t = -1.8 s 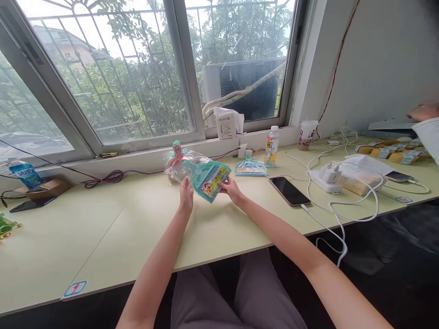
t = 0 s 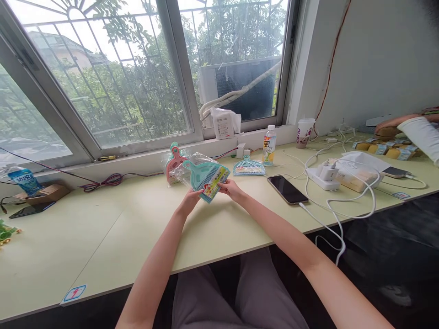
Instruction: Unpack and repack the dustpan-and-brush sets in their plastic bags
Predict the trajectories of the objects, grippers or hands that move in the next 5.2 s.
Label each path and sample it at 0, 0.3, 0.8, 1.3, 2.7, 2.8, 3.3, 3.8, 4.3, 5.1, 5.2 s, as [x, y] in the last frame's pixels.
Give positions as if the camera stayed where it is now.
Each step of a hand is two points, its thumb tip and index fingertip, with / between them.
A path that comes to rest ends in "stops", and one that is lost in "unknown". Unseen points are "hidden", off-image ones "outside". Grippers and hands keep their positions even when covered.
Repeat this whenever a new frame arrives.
teal dustpan set in clear bag: [207, 177] [208, 174] [208, 177] [213, 172] [201, 183] [199, 185] [199, 186] [207, 176] [214, 172] [208, 175] [208, 175]
left hand: [204, 189]/[207, 180] [208, 190]/[210, 182] [195, 180]/[197, 176] [208, 184]/[209, 179] [207, 190]/[216, 176] [206, 190]/[214, 175] [206, 191]/[214, 175] [206, 187]/[209, 173] [210, 187]/[212, 175] [206, 186]/[203, 179] [206, 186]/[203, 180]
right hand: [215, 183]/[216, 181] [217, 180]/[219, 179] [215, 181]/[218, 180] [219, 179]/[221, 179] [209, 189]/[211, 185] [207, 191]/[209, 187] [207, 191]/[209, 187] [213, 182]/[214, 180] [218, 179]/[221, 177] [213, 184]/[216, 181] [212, 186]/[216, 181]

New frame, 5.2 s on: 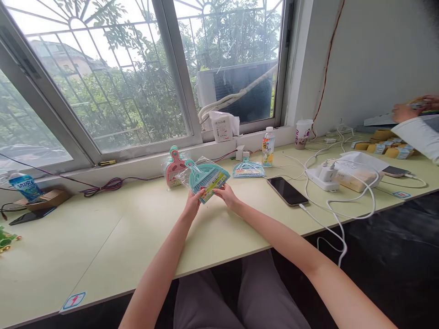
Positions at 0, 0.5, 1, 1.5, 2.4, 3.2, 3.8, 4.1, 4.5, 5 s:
teal dustpan set in clear bag: [208, 178] [212, 175] [208, 177] [209, 175] [207, 182] [212, 178] [208, 178] [207, 180] [236, 170] [246, 168]
left hand: [205, 189]/[203, 183] [213, 194]/[214, 186] [206, 188]/[207, 182] [209, 191]/[208, 184] [201, 195]/[203, 191] [208, 191]/[197, 178] [198, 188]/[193, 184] [199, 190]/[195, 189] [196, 188]/[192, 187] [195, 191]/[196, 190]
right hand: [212, 189]/[216, 184] [215, 185]/[220, 181] [213, 186]/[217, 181] [215, 183]/[217, 180] [222, 179]/[221, 182] [224, 180]/[227, 177] [221, 179]/[226, 180] [218, 189]/[224, 182] [245, 175]/[250, 168] [256, 173]/[262, 169]

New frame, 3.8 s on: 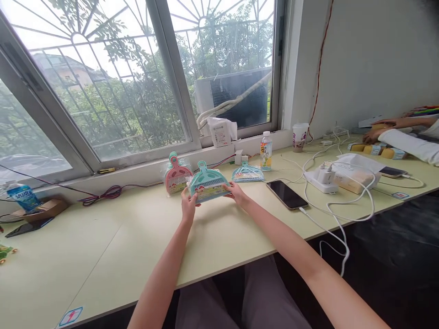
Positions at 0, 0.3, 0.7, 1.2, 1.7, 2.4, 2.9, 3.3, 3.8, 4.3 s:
teal dustpan set in clear bag: [208, 184] [207, 185] [235, 174] [245, 173] stops
pink dustpan: [177, 178] [177, 178] [177, 178] [177, 178] [177, 178] [179, 178] [195, 195] [202, 200] [210, 190] [197, 187]
pink brush with white bristles: [178, 179] [178, 179] [178, 179] [178, 179] [178, 179] [179, 178] [195, 194] [202, 199] [210, 190] [198, 187]
colorful paper label: [178, 187] [178, 187] [178, 187] [178, 187] [178, 187] [181, 185] [196, 201] [203, 207] [212, 197] [204, 192]
clear plastic bag: [177, 177] [177, 177] [177, 177] [177, 177] [177, 177] [179, 176] [195, 194] [202, 199] [210, 189] [193, 185]
left hand: [198, 193]/[192, 190] [199, 196]/[195, 194] [196, 194]/[192, 192] [195, 197]/[196, 195] [197, 199]/[199, 197] [185, 197]/[186, 187] [196, 220]/[199, 212] [184, 207]/[181, 202] [197, 191]/[202, 189] [194, 193]/[191, 187]
right hand: [221, 184]/[225, 184] [218, 194]/[224, 187] [245, 179]/[249, 172] [255, 177]/[261, 173] [253, 173]/[255, 166] [213, 200]/[211, 202] [215, 193]/[218, 188] [218, 197]/[216, 187] [228, 186]/[229, 180] [212, 189]/[210, 191]

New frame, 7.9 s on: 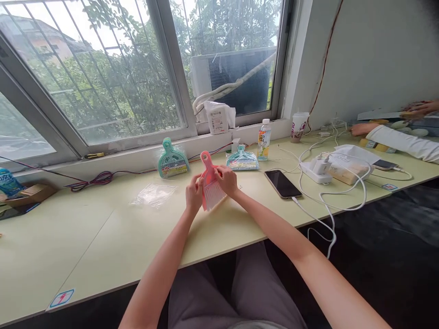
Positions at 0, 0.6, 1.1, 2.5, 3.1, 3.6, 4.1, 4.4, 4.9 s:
pink dustpan: [212, 187] [210, 184] [209, 184] [199, 198] [215, 194] [219, 198] [221, 199] stops
pink brush with white bristles: [213, 186] [210, 186] [209, 185] [232, 191] [219, 199] [220, 201] stops
left hand: [203, 178]/[204, 177] [199, 176]/[202, 176] [200, 179]/[199, 176] [183, 187]/[182, 192] [201, 193]/[198, 200] [200, 193]/[204, 187] [200, 196]/[208, 192] [201, 195]/[210, 191] [205, 198]/[213, 193]
right hand: [214, 170]/[214, 176] [210, 174]/[213, 175] [209, 174]/[212, 174] [228, 185]/[233, 180] [214, 191]/[218, 190] [210, 193]/[213, 191] [210, 192]/[214, 194] [211, 192]/[214, 194] [214, 193]/[216, 193]

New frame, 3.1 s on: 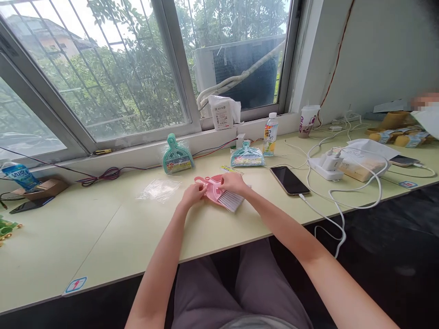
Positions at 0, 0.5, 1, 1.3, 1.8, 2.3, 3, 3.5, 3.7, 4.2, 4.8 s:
pink dustpan: [219, 190] [223, 194] [225, 195] [226, 194] [228, 195] [220, 186] [199, 178] [198, 180] [196, 181] [198, 181] [201, 181]
pink brush with white bristles: [224, 195] [224, 196] [224, 198] [225, 197] [227, 198] [219, 188] [197, 179] [196, 181] [196, 182] [197, 182] [199, 182]
colorful paper label: [232, 171] [232, 171] [232, 171] [232, 171] [232, 171] [230, 172] [227, 174] [223, 184] [226, 193] [233, 195] [235, 196]
left hand: [205, 188]/[202, 196] [204, 189]/[208, 183] [204, 191]/[212, 188] [205, 191]/[214, 187] [209, 194]/[217, 189] [203, 176]/[201, 167] [188, 176]/[188, 172] [186, 177]/[185, 173] [185, 177]/[185, 176] [186, 177]/[188, 177] [189, 178]/[190, 176]
right hand: [218, 187]/[223, 186] [214, 188]/[218, 186] [214, 188]/[218, 190] [215, 188]/[218, 190] [218, 189]/[220, 189] [213, 178]/[216, 175] [227, 182]/[226, 182] [218, 189]/[215, 187] [216, 192]/[211, 187] [218, 193]/[215, 192] [222, 194]/[219, 192]

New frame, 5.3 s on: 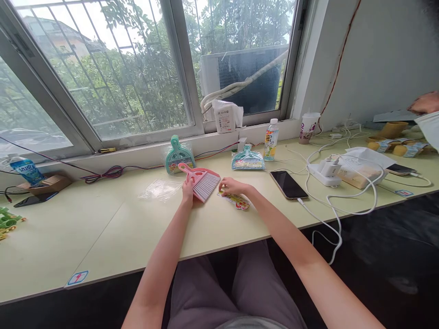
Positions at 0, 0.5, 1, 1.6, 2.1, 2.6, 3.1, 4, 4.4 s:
pink dustpan: [204, 183] [205, 183] [212, 178] [208, 173] [213, 176] [213, 179] [215, 179] [211, 185] [211, 185]
pink brush with white bristles: [202, 184] [204, 184] [210, 177] [207, 172] [211, 175] [212, 179] [215, 178] [211, 184] [210, 184]
colorful paper label: [235, 200] [222, 208] [219, 186] [215, 180] [220, 178] [220, 180] [223, 180] [219, 186] [219, 186]
clear plastic bag: [159, 191] [159, 191] [159, 191] [159, 191] [164, 188] [180, 185] [182, 185] [171, 190] [176, 188]
left hand: [193, 178]/[194, 177] [195, 178]/[196, 178] [212, 186]/[206, 173] [209, 180]/[202, 168] [184, 191]/[186, 186] [191, 188]/[196, 186] [196, 188]/[198, 184] [184, 194]/[188, 191] [182, 193]/[185, 190]
right hand: [222, 195]/[220, 192] [222, 193]/[221, 192] [225, 174]/[226, 174] [214, 177]/[218, 173] [220, 177]/[223, 173] [220, 179]/[223, 175] [223, 179]/[225, 175] [218, 185]/[219, 179] [219, 185]/[220, 179]

